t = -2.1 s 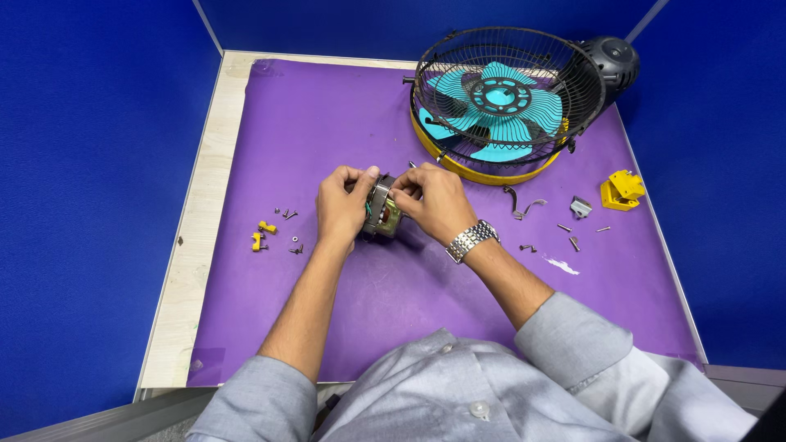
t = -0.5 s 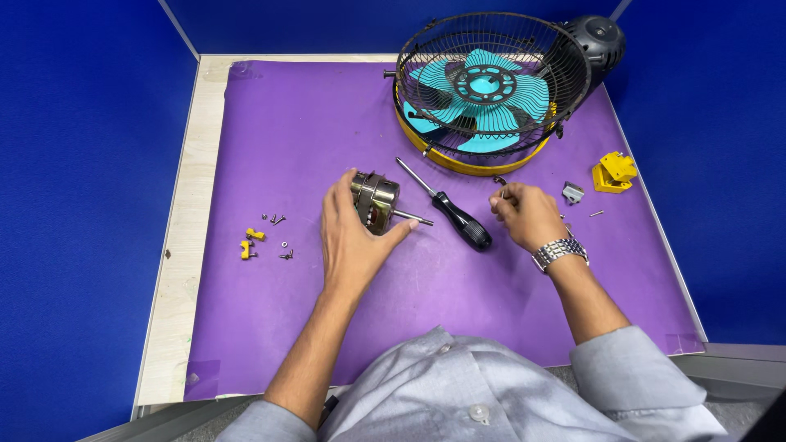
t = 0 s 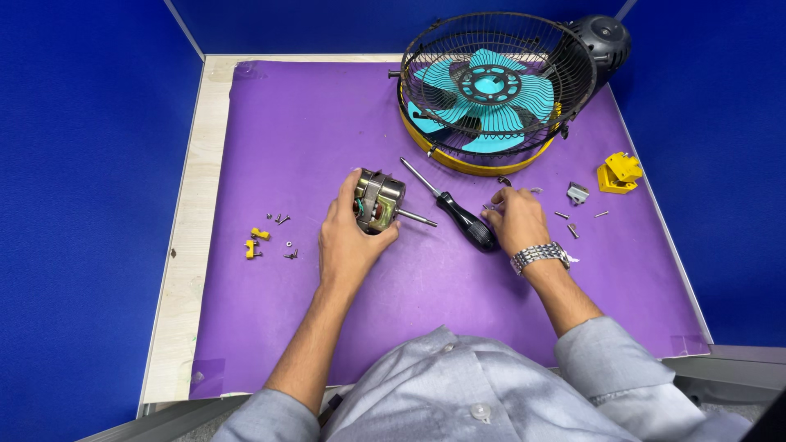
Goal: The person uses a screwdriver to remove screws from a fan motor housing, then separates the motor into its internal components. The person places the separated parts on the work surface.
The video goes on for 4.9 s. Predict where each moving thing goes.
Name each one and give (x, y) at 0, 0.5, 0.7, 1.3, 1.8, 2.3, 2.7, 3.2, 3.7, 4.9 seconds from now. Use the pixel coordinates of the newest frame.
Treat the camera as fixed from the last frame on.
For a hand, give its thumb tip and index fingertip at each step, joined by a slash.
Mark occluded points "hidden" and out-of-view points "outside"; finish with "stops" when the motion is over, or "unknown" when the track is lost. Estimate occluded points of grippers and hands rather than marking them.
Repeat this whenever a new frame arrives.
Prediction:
black-handled screwdriver: (447, 203) (447, 203) (447, 203) (447, 203) (447, 203) (446, 204) (459, 227) (451, 238) (447, 241) (453, 227)
left hand: (395, 227)/(354, 170) (396, 211)/(342, 170) (394, 205)/(338, 159) (403, 215)/(370, 163) (394, 221)/(369, 172) (399, 221)/(377, 172) (395, 220)/(357, 165) (393, 220)/(367, 173) (392, 221)/(357, 172) (392, 221)/(377, 172)
right hand: (485, 212)/(496, 202) (409, 214)/(403, 206) (406, 215)/(400, 216) (413, 211)/(406, 214) (414, 221)/(411, 221) (452, 223)/(464, 212) (480, 248)/(474, 254) (475, 256)/(459, 255) (474, 256)/(456, 266) (494, 237)/(474, 255)

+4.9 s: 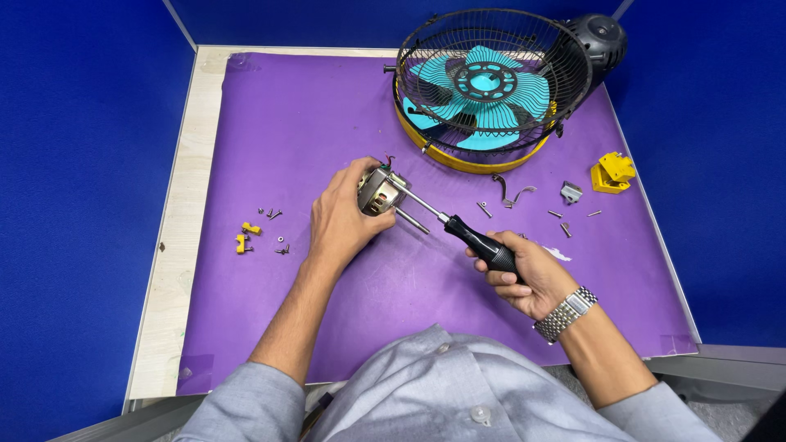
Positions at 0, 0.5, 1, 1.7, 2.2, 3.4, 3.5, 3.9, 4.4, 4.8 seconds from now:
black-handled screwdriver: (451, 222) (451, 224) (453, 220) (456, 218) (457, 213) stops
right hand: (492, 233)/(471, 251) (504, 225)/(480, 245) (523, 221)/(494, 240) (498, 240)/(497, 227) (510, 216)/(498, 215) (515, 209)/(491, 223) (514, 210)/(499, 214) (519, 212)/(503, 219) stops

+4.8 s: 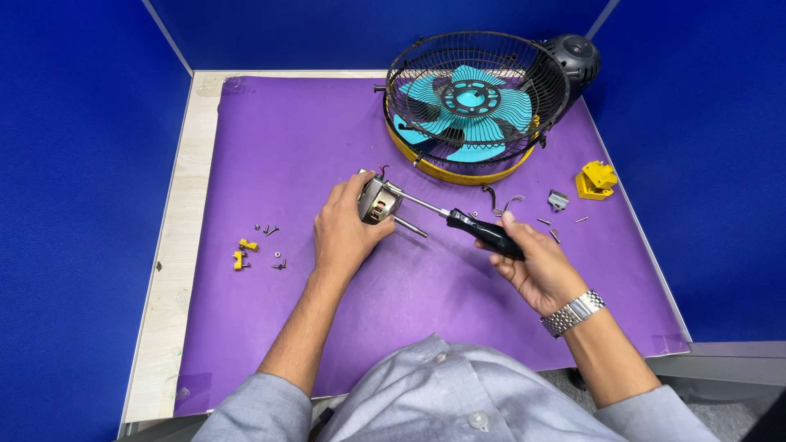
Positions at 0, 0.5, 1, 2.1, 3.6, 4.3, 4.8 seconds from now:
right hand: (511, 217)/(495, 229) (507, 225)/(499, 235) (505, 225)/(495, 239) (506, 224)/(491, 231) (511, 222)/(513, 202) (511, 215)/(497, 221) (505, 219)/(492, 226)

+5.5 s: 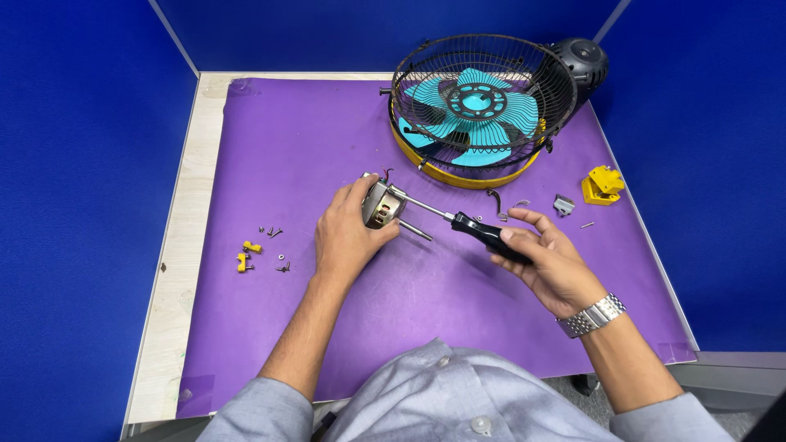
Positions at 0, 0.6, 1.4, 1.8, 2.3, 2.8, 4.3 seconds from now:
right hand: (518, 233)/(513, 218) (500, 246)/(485, 248) (479, 248)/(486, 251) (475, 241)/(478, 255) (462, 261)/(468, 257) (493, 231)/(491, 225) (507, 227)/(498, 230)

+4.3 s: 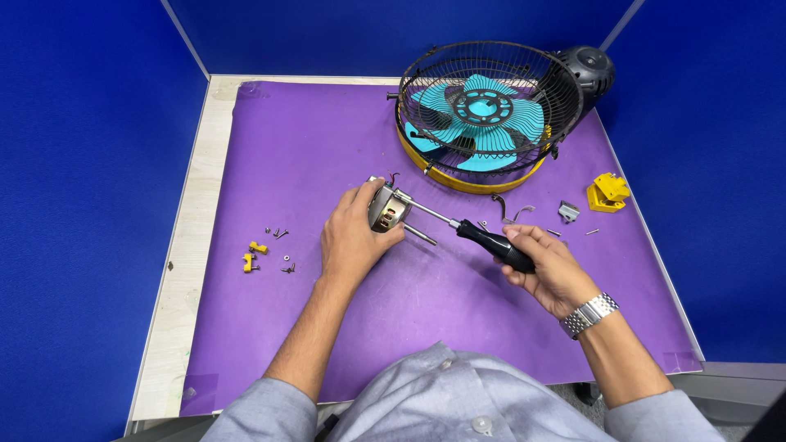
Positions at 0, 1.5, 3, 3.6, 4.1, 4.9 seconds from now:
black-handled screwdriver: (462, 227) (464, 227) (477, 232) (495, 239) (516, 236) (564, 254)
long metal screw: hidden (404, 195) (406, 197) (444, 205) (466, 213) (500, 226)
left hand: (399, 228)/(380, 181) (377, 187)/(380, 180) (374, 185)/(374, 185) (391, 179)/(386, 180) (454, 205)/(447, 159) (480, 221)/(486, 220)
right hand: (513, 232)/(504, 235) (515, 242)/(513, 231) (518, 254)/(514, 245) (534, 263)/(529, 257) (559, 265)/(554, 257) (602, 287)/(596, 280)

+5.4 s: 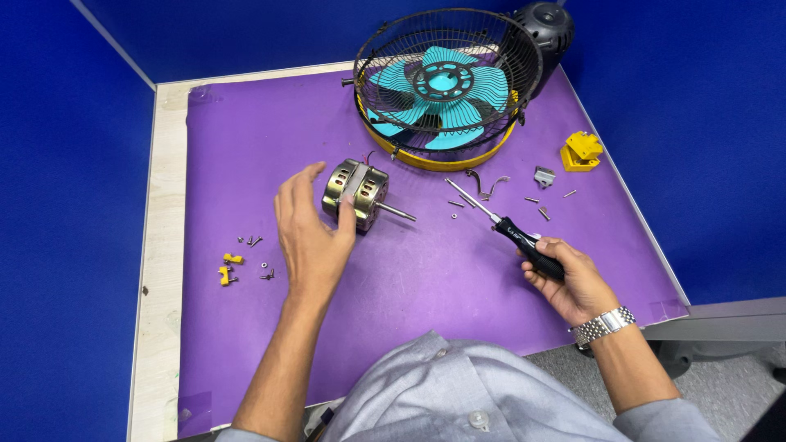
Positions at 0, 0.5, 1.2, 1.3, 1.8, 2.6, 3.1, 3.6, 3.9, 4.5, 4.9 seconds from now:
metal fan motor with shaft: (355, 195) (345, 199) (346, 202) (346, 204) (344, 206) (334, 209) (340, 207) stops
black-handled screwdriver: (502, 223) (446, 225) (431, 226) (426, 227) (416, 234) (411, 239) (407, 238) stops
left hand: (351, 204)/(319, 168) (364, 219)/(319, 192) (361, 220)/(324, 174) (362, 221)/(328, 175) (359, 221)/(328, 183) (356, 231)/(300, 183) (354, 228)/(324, 187) (354, 227)/(323, 187) (354, 228)/(325, 188) stops
right hand: (542, 244)/(535, 243) (476, 250)/(473, 240) (462, 251)/(460, 240) (458, 250)/(455, 240) (449, 256)/(446, 244) (445, 261)/(441, 249) (440, 259)/(436, 250) (439, 258)/(433, 255) (439, 259)/(433, 256) (442, 243)/(442, 261) (424, 267)/(422, 251)

